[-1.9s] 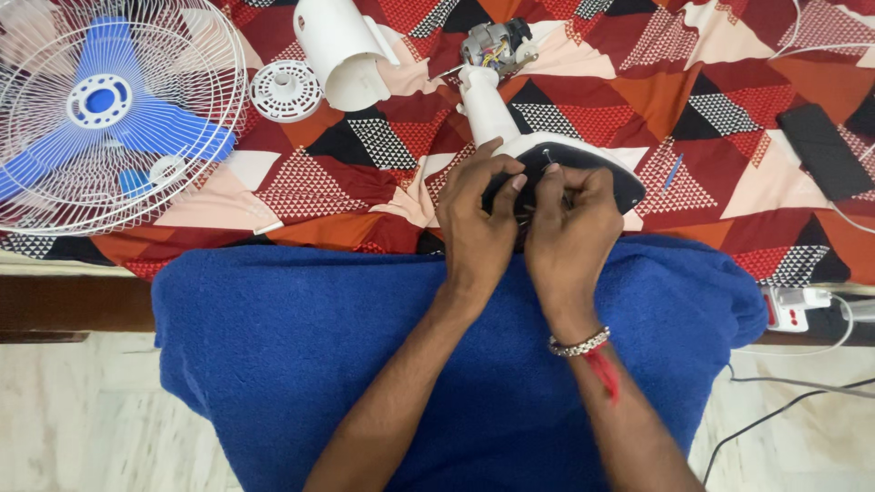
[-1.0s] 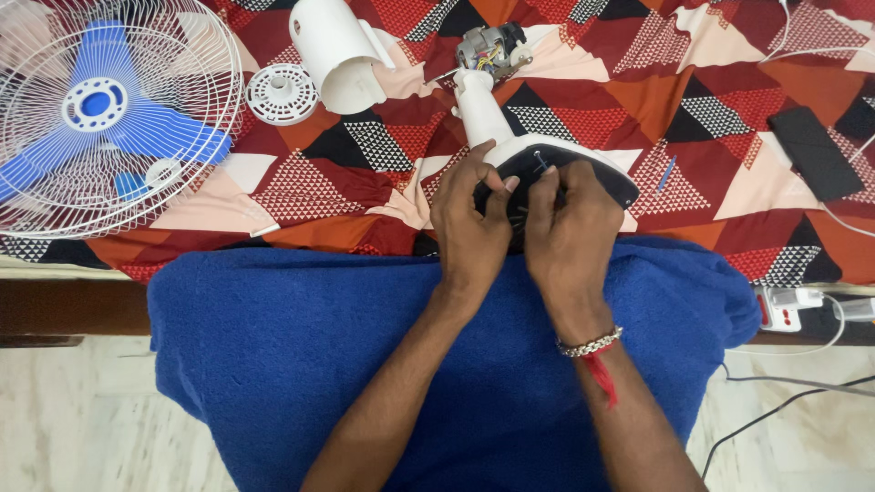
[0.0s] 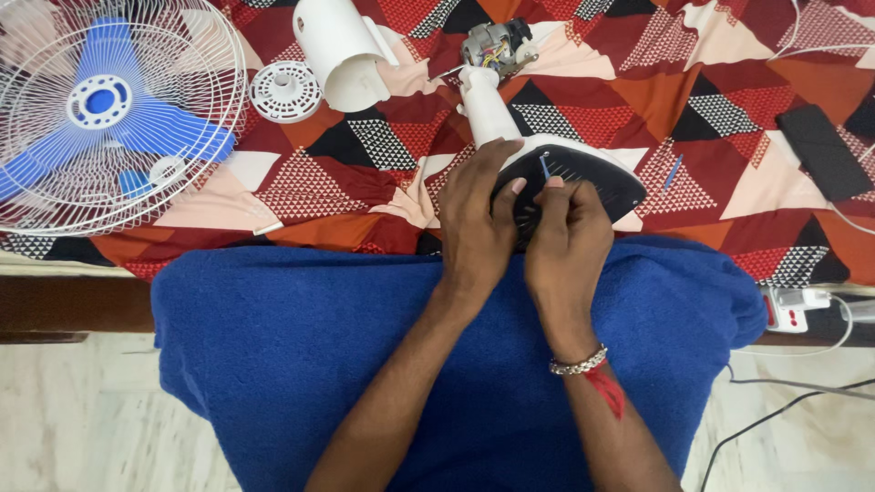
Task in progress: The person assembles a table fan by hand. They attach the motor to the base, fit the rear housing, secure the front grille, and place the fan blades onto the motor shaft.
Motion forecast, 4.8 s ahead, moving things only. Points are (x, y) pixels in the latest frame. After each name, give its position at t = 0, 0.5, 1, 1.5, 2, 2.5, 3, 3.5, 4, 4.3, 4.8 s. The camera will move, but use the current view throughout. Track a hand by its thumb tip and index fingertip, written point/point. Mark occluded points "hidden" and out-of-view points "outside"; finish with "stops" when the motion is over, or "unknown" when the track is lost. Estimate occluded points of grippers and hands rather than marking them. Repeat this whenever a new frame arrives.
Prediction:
white fan stand with base and motor: (500, 135) (500, 137) (501, 137) (498, 137) (497, 136) (497, 135) (496, 135) (501, 135) (484, 134) (479, 135) (473, 131)
small blue screwdriver: (545, 171) (552, 169) (550, 169) (551, 166) (550, 164) (547, 165) (547, 163) (545, 164) (682, 113) (642, 139) (639, 142)
left hand: (516, 181)/(513, 144) (518, 179)/(517, 143) (519, 180)/(517, 142) (518, 179)/(517, 142) (517, 178)/(515, 142) (514, 180)/(514, 142) (515, 180)/(517, 144) (516, 182)/(516, 145) (514, 171)/(471, 156) (500, 173)/(462, 156) (486, 169)/(469, 151)
right hand: (556, 179)/(542, 206) (562, 176)/(547, 207) (559, 178)/(544, 209) (545, 168)/(563, 183) (555, 179)/(558, 172) (544, 172)/(551, 179) (544, 172)/(552, 180) (549, 168)/(554, 174) (691, 120)/(678, 117) (646, 146)/(644, 139) (623, 128)/(601, 148)

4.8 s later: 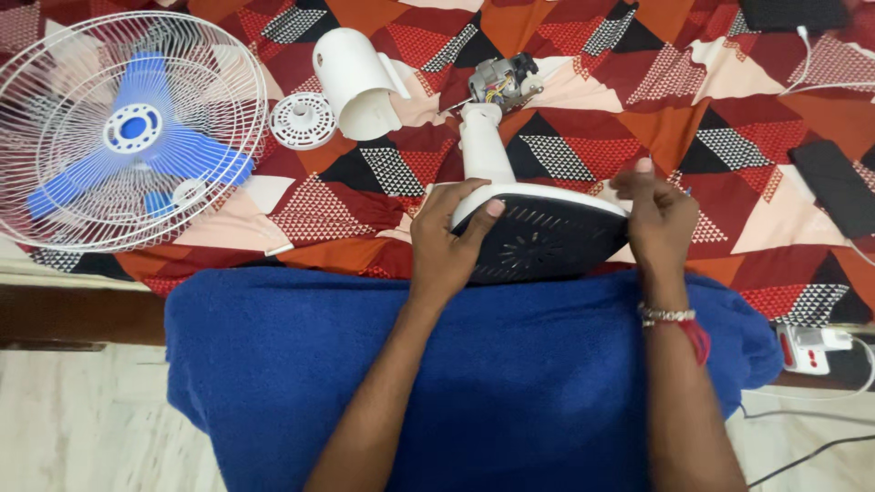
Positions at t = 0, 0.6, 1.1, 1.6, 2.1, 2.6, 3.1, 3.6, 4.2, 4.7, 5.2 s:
white fan stand with base and motor: (489, 165) (495, 170) (508, 184) (501, 125) (463, 117) (465, 125) (458, 129) (460, 126) stops
left hand: (500, 202)/(485, 184) (493, 124)/(479, 152) (502, 120)/(495, 130) (489, 45)/(454, 19) (468, 104)/(442, 31) (463, 141)/(465, 75) (457, 139)/(455, 88) (459, 143)/(462, 86) (506, 109)/(477, 92) (500, 97)/(470, 82) (507, 108)/(469, 37)
right hand: (641, 166)/(619, 184) (629, 197)/(626, 205) (650, 195)/(647, 207) (669, 172)/(646, 174) (531, 187)/(560, 167) (647, 114)/(685, 38) (507, 59)/outside (548, 57)/outside (600, 8)/outside (543, 26)/outside (567, 30)/outside

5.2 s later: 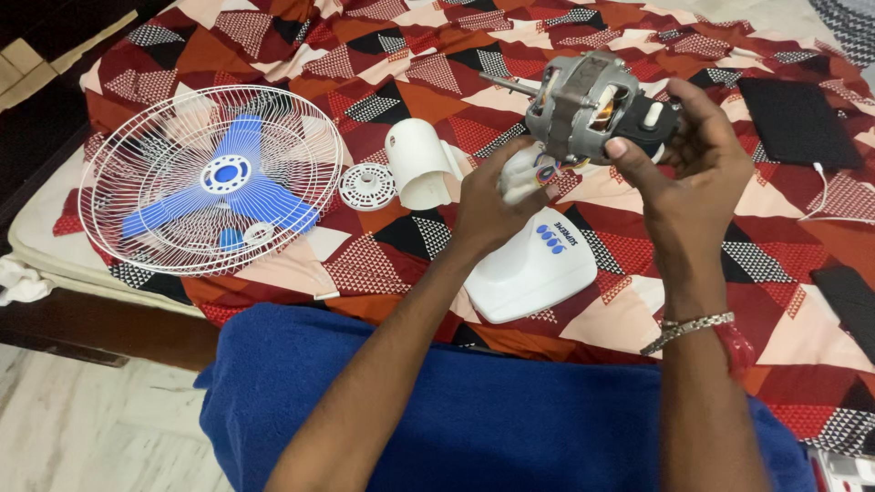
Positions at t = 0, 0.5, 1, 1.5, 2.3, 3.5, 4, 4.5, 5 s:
left hand: (557, 192)/(534, 140) (552, 176)/(524, 141) (554, 178)/(521, 141) (552, 175)/(522, 138) (548, 180)/(521, 140) (553, 190)/(524, 143) (545, 178)/(525, 148) (537, 173)/(523, 146) (599, 205)/(498, 124)
right hand: (611, 145)/(671, 91) (570, 139)/(646, 123) (583, 170)/(645, 116) (598, 178)/(632, 139) (600, 185)/(613, 151) (602, 185)/(625, 137) (532, 162)/(599, 84) (520, 158)/(604, 117) (621, 199)/(675, 123)

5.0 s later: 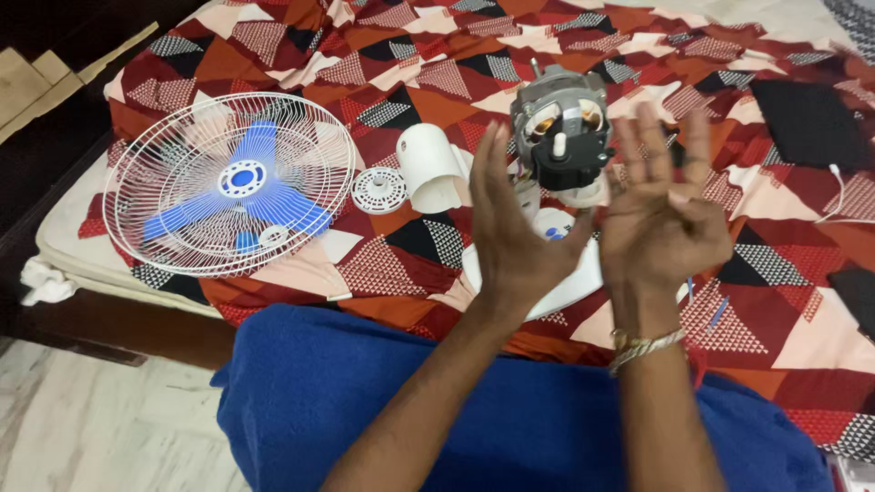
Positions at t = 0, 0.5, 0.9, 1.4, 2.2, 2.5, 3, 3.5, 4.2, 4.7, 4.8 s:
white fan stand with base and motor: (533, 205) (513, 205) (491, 200) (488, 203) (491, 204) (490, 205) (489, 213) (492, 215) (493, 215) (500, 219) (500, 220)
left hand: (596, 206)/(496, 130) (567, 147)/(515, 51) (480, 134)/(474, 44) (464, 152)/(472, 48) (448, 158)/(477, 48) (440, 155)/(473, 46) (485, 121)/(468, 37) (547, 128)/(496, 80) (526, 135)/(493, 89) (531, 155)/(519, 100) (532, 157)/(526, 102)
right hand: (617, 199)/(669, 125) (479, 225)/(513, 178) (457, 214)/(492, 179) (460, 217)/(493, 184) (460, 222)/(497, 190) (460, 224)/(496, 191) (459, 228)/(497, 197) (461, 235)/(498, 203) (461, 234)/(497, 200) (470, 239)/(498, 189) (472, 243)/(496, 194)

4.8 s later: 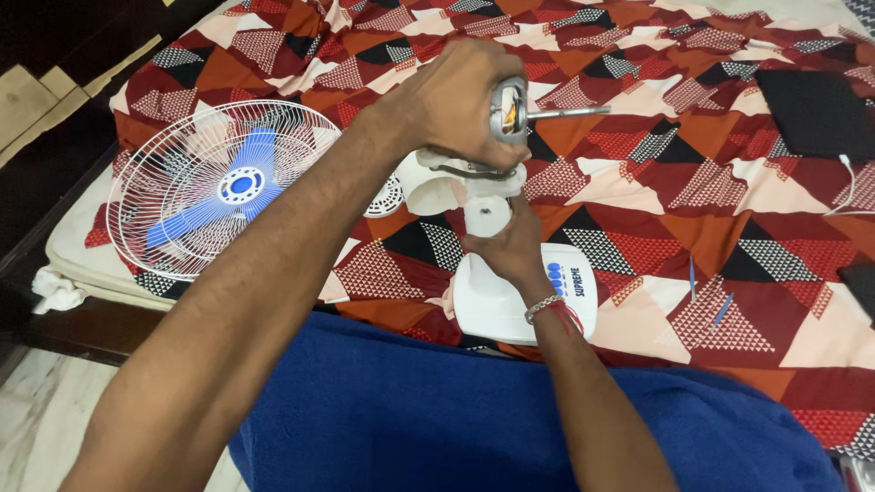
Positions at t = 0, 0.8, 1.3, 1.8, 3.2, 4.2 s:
white fan stand with base and motor: (489, 217) (490, 219) (495, 215) (501, 220) (503, 223) (504, 228)
white cylindrical motor housing: (429, 184) (429, 184) (416, 165) (419, 163) (356, 156) (479, 149)
left hand: (514, 153)/(506, 97) (517, 90)/(483, 92) (425, 179)/(400, 144) (397, 158)/(391, 151) (337, 218)/(372, 102) (432, 200)/(469, 90)
right hand: (464, 241)/(488, 191) (458, 225)/(543, 158) (471, 213)/(527, 155) (476, 218)/(533, 161) (480, 222)/(542, 167) (478, 227)/(542, 172)

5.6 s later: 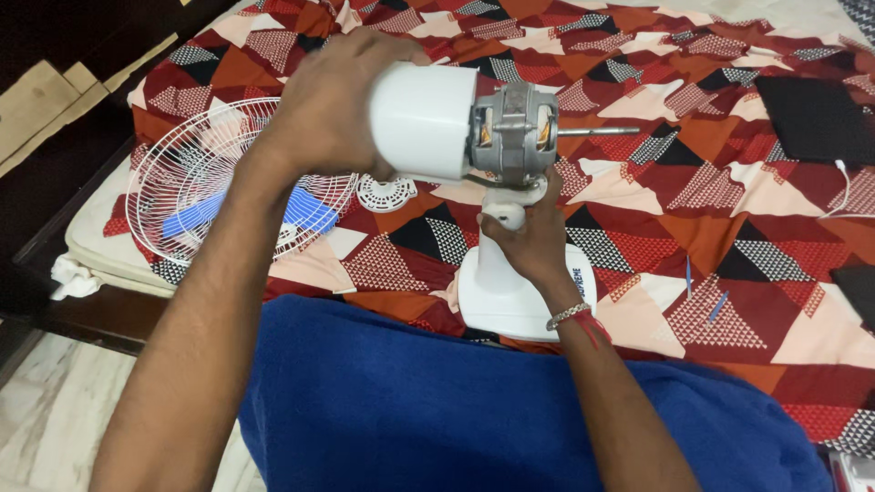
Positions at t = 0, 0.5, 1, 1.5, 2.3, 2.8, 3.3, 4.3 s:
white cylindrical motor housing: (418, 122) (430, 139) (447, 143) (464, 152) (539, 131) (517, 149) (526, 143) (524, 138)
left hand: (387, 179)/(419, 61) (390, 180)/(445, 89) (425, 195)/(440, 95) (439, 207)/(471, 92) (525, 197)/(485, 25) (523, 212)/(443, 62) (373, 197)/(367, 197) (422, 198)/(381, 139)
right hand: (481, 221)/(548, 166) (480, 226)/(539, 175) (484, 223)/(546, 171) (479, 230)/(541, 176) (622, 185)/(747, 155) (497, 185)/(535, 83) (518, 172)/(550, 75) (522, 168)/(552, 78)

